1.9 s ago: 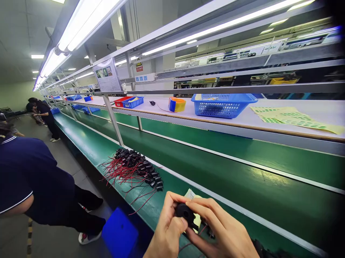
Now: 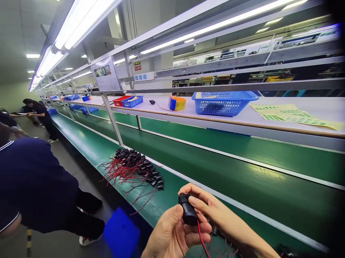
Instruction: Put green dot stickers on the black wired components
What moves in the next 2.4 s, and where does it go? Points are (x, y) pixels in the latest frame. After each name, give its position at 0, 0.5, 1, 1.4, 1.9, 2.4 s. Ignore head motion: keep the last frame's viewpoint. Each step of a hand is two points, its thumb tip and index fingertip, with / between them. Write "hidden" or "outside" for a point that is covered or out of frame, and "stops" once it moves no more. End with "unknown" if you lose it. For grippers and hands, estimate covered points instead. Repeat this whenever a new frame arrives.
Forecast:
black wired component: (188, 209) (184, 207) (184, 203) (192, 213) (196, 229) (202, 239)
left hand: (179, 203)/(195, 210) (168, 195)/(195, 215) (171, 197)/(197, 217) (189, 224)/(192, 212) (198, 239)/(192, 220) (195, 239)/(194, 224)
right hand: (186, 194)/(180, 198) (188, 200)/(177, 194) (189, 196)/(177, 192) (198, 211)/(184, 192) (212, 231)/(192, 211) (210, 243)/(205, 235)

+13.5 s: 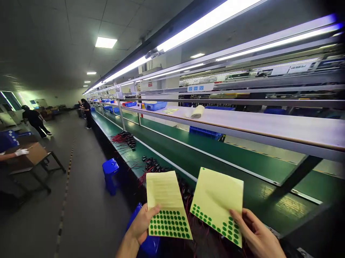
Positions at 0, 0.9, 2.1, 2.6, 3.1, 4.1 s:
yellow sheet of green dot stickers: (218, 205) (168, 209) (173, 207) (142, 166) (143, 156) (161, 122)
creased yellow sheet of green dot stickers: (167, 206) (149, 206) (190, 216) (152, 165) (151, 155) (163, 128)
left hand: (163, 203)/(166, 202) (156, 203)/(161, 203) (160, 210)/(161, 197) (148, 154)/(151, 158) (145, 147)/(147, 149) (157, 122)/(160, 121)
right hand: (230, 210)/(232, 215) (178, 210)/(177, 216) unknown

